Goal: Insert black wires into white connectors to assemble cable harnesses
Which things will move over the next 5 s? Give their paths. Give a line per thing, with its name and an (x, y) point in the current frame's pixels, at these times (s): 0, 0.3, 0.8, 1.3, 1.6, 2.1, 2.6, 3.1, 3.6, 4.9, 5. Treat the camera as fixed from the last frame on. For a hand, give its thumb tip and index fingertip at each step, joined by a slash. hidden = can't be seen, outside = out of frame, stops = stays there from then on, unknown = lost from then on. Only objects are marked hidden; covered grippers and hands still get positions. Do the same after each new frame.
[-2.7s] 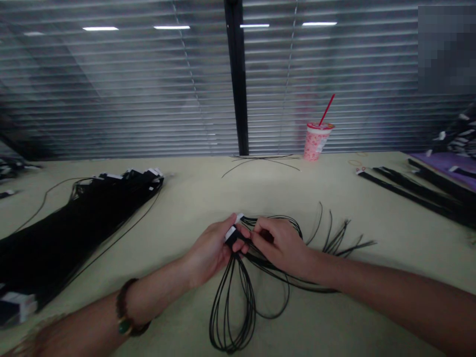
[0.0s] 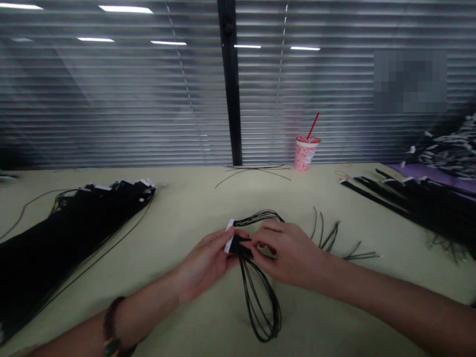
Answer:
black wire harness with white connectors: (242, 250) (243, 249) (247, 254) (241, 255) (240, 254) (238, 252) (236, 252) (235, 251) (235, 251) (239, 265) (239, 263)
left hand: (233, 230)/(247, 233) (237, 231)/(250, 231) (241, 236)/(254, 239) (236, 232)/(249, 241) (235, 231)/(247, 239) (234, 231)/(244, 239) (232, 227)/(242, 241) (232, 228)/(241, 242) (232, 229)/(241, 242) (243, 238)/(248, 259) (243, 237)/(248, 258)
right hand: (256, 244)/(257, 247) (251, 248)/(253, 250) (255, 252)/(252, 252) (319, 170)/(305, 169) (332, 141)/(324, 137) (260, 239)/(265, 251) (263, 250)/(275, 259) (262, 251)/(275, 258) (262, 250)/(275, 258) (253, 248)/(252, 260) (254, 245)/(253, 259)

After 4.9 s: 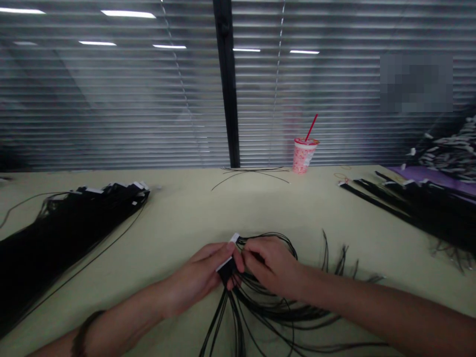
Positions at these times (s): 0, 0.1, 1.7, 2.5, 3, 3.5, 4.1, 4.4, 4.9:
black wire harness with white connectors: (231, 274) (231, 272) (242, 238) (244, 234) hidden (262, 135) (257, 136) (263, 124) (262, 136)
right hand: (247, 255)/(246, 268) (247, 252)/(247, 267) (284, 214)/(290, 213) (263, 248)/(259, 256) unknown

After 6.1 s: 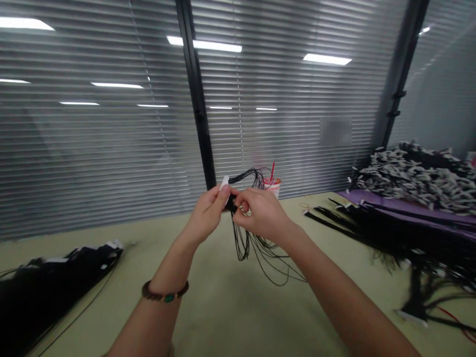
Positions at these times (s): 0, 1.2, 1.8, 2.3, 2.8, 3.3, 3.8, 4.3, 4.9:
black wire harness with white connectors: (232, 204) (228, 212) (208, 214) (209, 261) (198, 301) (201, 300) stops
left hand: (229, 192)/(239, 195) (225, 193)/(235, 198) (208, 191)/(216, 201) (213, 235)/(216, 245) (203, 269)/(209, 286) stops
right hand: (241, 213)/(237, 210) (245, 220)/(238, 213) (313, 166)/(309, 170) (268, 189)/(264, 186) (217, 284)/(218, 298) (217, 289)/(220, 301) (218, 286)/(220, 300) (219, 285)/(220, 297) (216, 282)/(216, 294)

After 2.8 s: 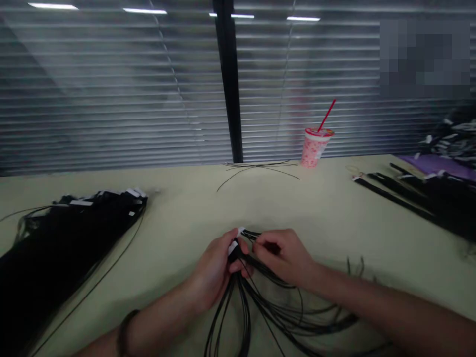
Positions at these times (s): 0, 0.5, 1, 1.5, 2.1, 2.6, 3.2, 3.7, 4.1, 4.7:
black wire harness with white connectors: (239, 261) (242, 261) (242, 262) (243, 262) (243, 261) (242, 246) (241, 246) (247, 249) (255, 253) (257, 254)
left hand: (240, 228)/(250, 249) (242, 228)/(251, 251) (242, 229)/(253, 251) (244, 230)/(253, 252) (244, 230)/(254, 254) (237, 223)/(251, 237) (239, 223)/(252, 236) (243, 231)/(256, 239) (248, 236)/(262, 239) (253, 239)/(264, 242)
right hand: (258, 246)/(258, 258) (258, 250)/(261, 261) (260, 248)/(261, 261) (260, 247)/(262, 259) (257, 245)/(257, 255) (291, 242)/(285, 234) (294, 237)/(283, 227) (261, 283)/(251, 262) (267, 268)/(253, 258) (273, 267)/(268, 267)

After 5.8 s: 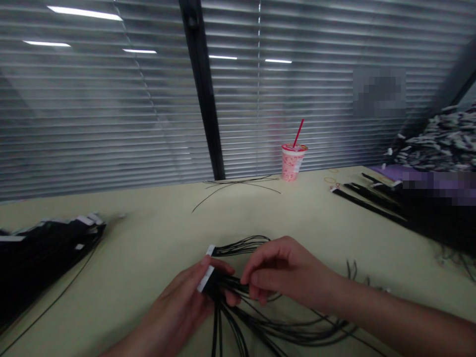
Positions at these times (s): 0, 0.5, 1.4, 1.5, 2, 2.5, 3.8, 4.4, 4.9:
black wire harness with white connectors: (218, 285) (219, 285) (219, 288) (218, 285) (215, 279) (214, 281) (210, 300) (210, 297) (210, 296)
left hand: (209, 261)/(233, 270) (214, 260)/(230, 272) (212, 259)/(232, 273) (213, 259)/(233, 271) (206, 257)/(223, 264) (209, 254)/(223, 264) (215, 253)/(230, 291) (217, 253)/(230, 293) (218, 254)/(230, 296)
right hand: (250, 286)/(245, 287) (261, 298)/(245, 304) (260, 297)/(248, 295) (259, 282)/(247, 280) (254, 286)/(242, 282) (276, 276)/(260, 295) (245, 294)/(255, 310) (245, 293)/(252, 305) (245, 294)/(252, 304)

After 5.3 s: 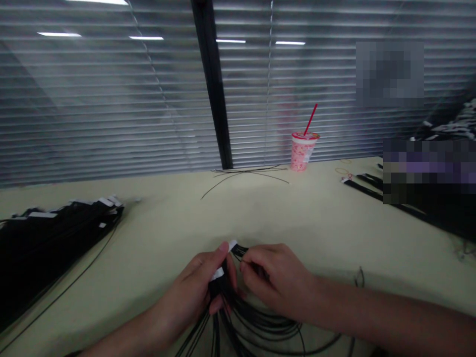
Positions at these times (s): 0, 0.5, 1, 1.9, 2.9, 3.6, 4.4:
black wire harness with white connectors: (222, 286) (219, 280) (206, 248) (220, 257) (230, 262) (236, 265) (236, 267)
left hand: (232, 242)/(239, 284) (229, 240)/(236, 278) (197, 220)/(216, 237) (221, 240)/(234, 245) (221, 248)/(236, 240) (228, 258)/(240, 250) (230, 261)/(240, 253)
right hand: (246, 272)/(249, 284) (247, 263)/(244, 270) (265, 249)/(259, 251) (246, 287)/(240, 284) (250, 274)/(237, 277) (245, 267)/(240, 272) (248, 277)/(246, 278)

